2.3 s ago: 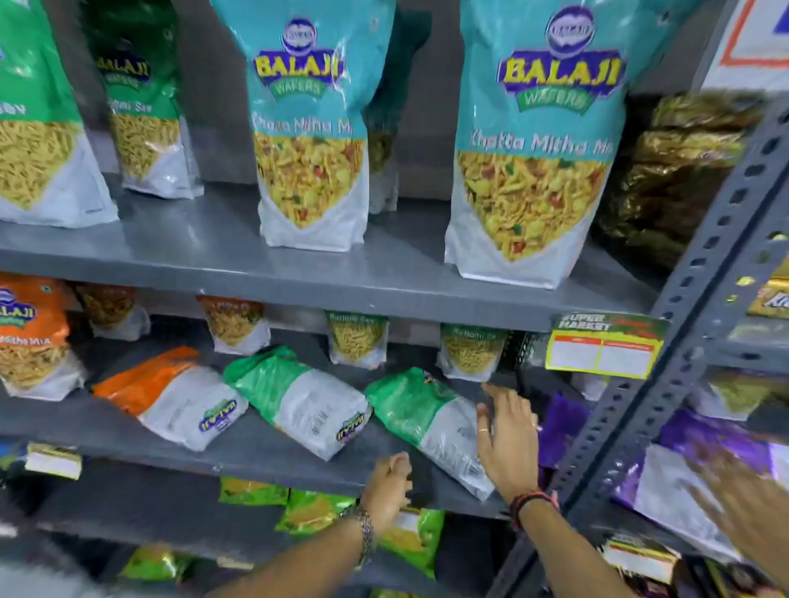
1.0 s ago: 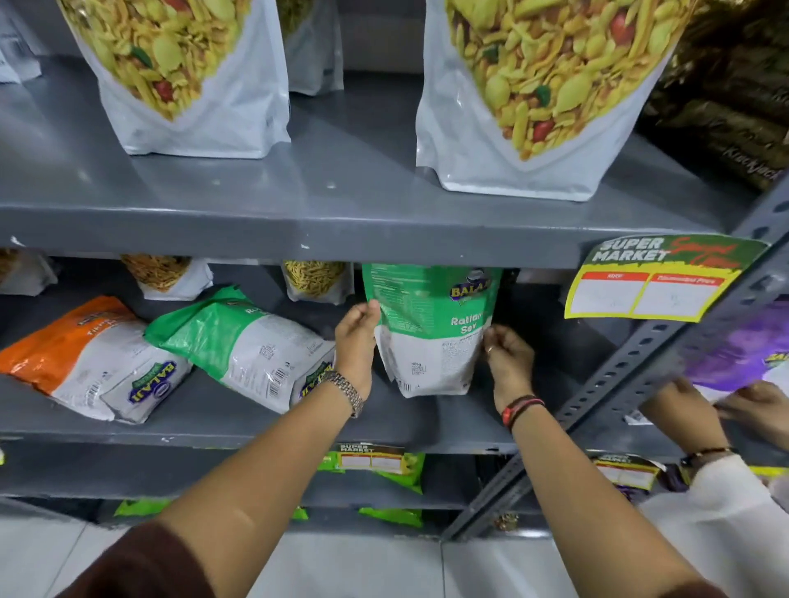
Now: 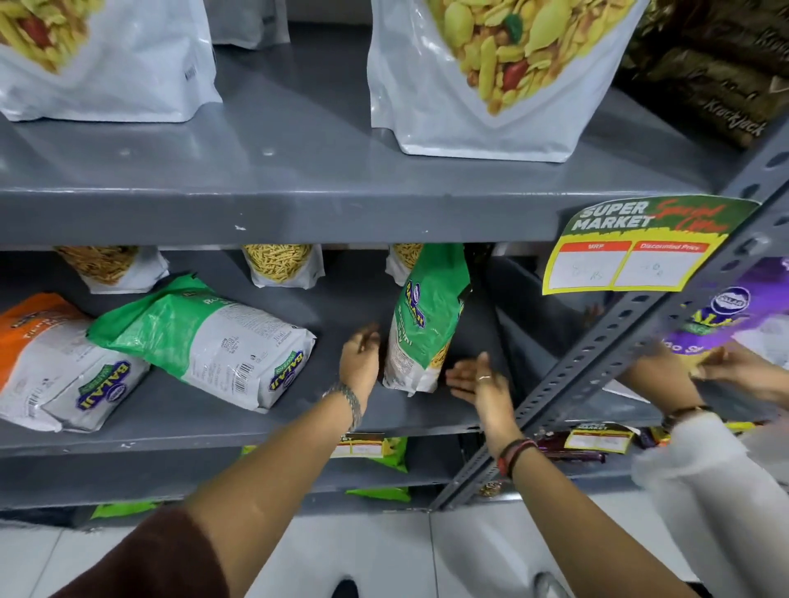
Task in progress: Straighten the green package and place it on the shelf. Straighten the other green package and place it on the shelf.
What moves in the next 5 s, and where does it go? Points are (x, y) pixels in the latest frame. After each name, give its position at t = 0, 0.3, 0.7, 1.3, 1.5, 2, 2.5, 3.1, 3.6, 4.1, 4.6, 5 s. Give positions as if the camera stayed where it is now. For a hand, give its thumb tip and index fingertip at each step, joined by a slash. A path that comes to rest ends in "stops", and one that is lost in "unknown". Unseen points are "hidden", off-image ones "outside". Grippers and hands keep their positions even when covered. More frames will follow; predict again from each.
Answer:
green Balaji Ratlami Sev packet: (425, 321) (429, 318) (437, 312) (458, 309) stops
green Balaji Ratlami Sev packet: (207, 343) (207, 343) (207, 343) (207, 343) (207, 343) (193, 345) (173, 308) (204, 320) (210, 327) (209, 319) (255, 307) (255, 307)
left hand: (378, 340)/(383, 334) (402, 377)/(396, 367) (382, 332)/(392, 338) (272, 425)/(290, 420) (189, 399)/(213, 400) (178, 346)/(189, 369) (124, 288)/(140, 291) (172, 357)/(172, 367) (176, 326)/(197, 329) (158, 361)/(204, 353) (184, 352)/(214, 353) (56, 447)/(83, 435)
right hand: (482, 352)/(450, 368) (489, 293)/(441, 297) (506, 349)/(476, 338) (379, 379)/(371, 376) (321, 324)/(320, 324) (256, 305)/(254, 315) (274, 318)/(254, 315) (293, 319)/(256, 345) (276, 347)/(239, 373) (294, 309)/(265, 310) (294, 381)/(289, 380) (167, 386)/(167, 379)

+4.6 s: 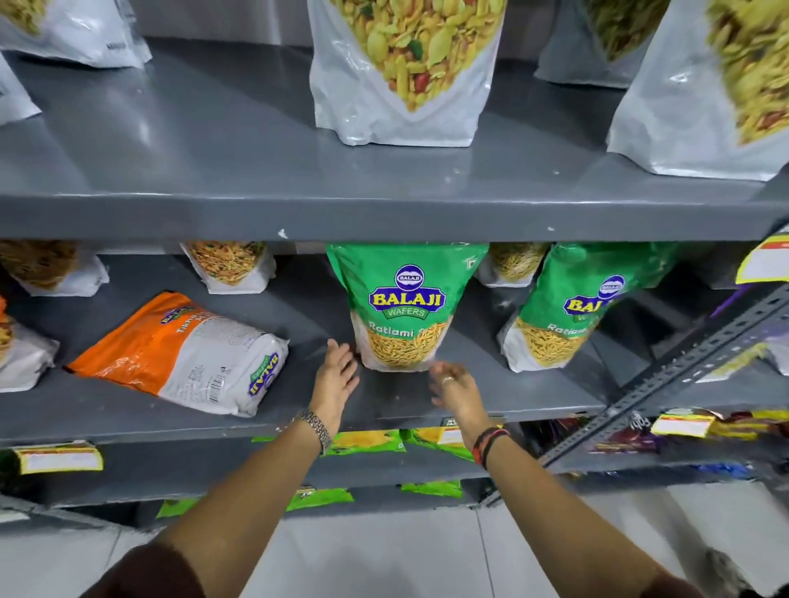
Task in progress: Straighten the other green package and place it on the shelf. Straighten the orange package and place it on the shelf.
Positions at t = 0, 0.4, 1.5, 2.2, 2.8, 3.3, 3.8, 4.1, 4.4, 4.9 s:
orange Balaji Tikha Mitha Mix packet: (185, 355) (185, 355) (169, 325) (215, 316) (221, 317) (213, 313) (232, 303) stops
orange Balaji Tikha Mitha Mix packet: (17, 348) (17, 348) (17, 348) (17, 348) (17, 348) (17, 348) (17, 348) (17, 348) outside outside
left hand: (338, 343)/(349, 345) (238, 428)/(249, 419) (78, 336)/(74, 351) (163, 370)/(183, 373) (153, 370)/(174, 371) (149, 343)/(193, 336) (120, 348)/(152, 348) outside outside outside
right hand: (438, 368)/(427, 368) (324, 373)/(316, 368) (249, 330)/(225, 322) (265, 353)/(242, 361) (279, 332)/(267, 337) (271, 307)/(252, 308) (269, 382)/(268, 365) (147, 398)/(152, 379) outside/(22, 319) outside/(0, 321)

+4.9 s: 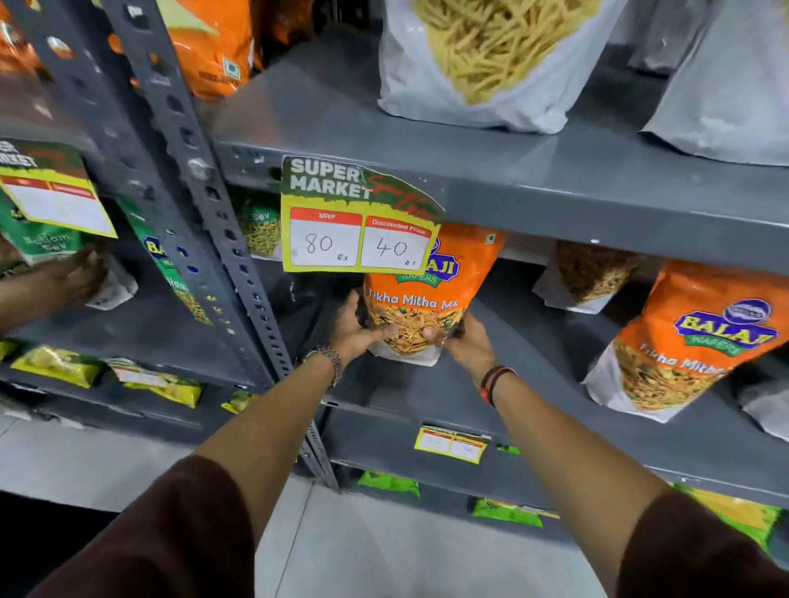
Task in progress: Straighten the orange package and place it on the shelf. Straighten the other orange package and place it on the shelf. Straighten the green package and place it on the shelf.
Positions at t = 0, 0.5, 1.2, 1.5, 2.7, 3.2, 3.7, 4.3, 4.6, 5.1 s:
green Balaji Ratlami Sev packet: (769, 404) (769, 404) (769, 404) (769, 404) (769, 404) outside outside outside outside outside
orange Balaji Tikha Mitha Mix packet: (693, 340) (693, 340) (685, 341) (647, 333) (635, 329) stops
left hand: (408, 329)/(373, 297) (422, 374)/(398, 364) (627, 390)/(595, 364) (598, 378)/(563, 356) outside outside outside outside outside outside
right hand: (418, 327)/(435, 308) (552, 392)/(555, 381) (691, 385)/(680, 369) (652, 371)/(644, 357) outside outside outside outside outside outside

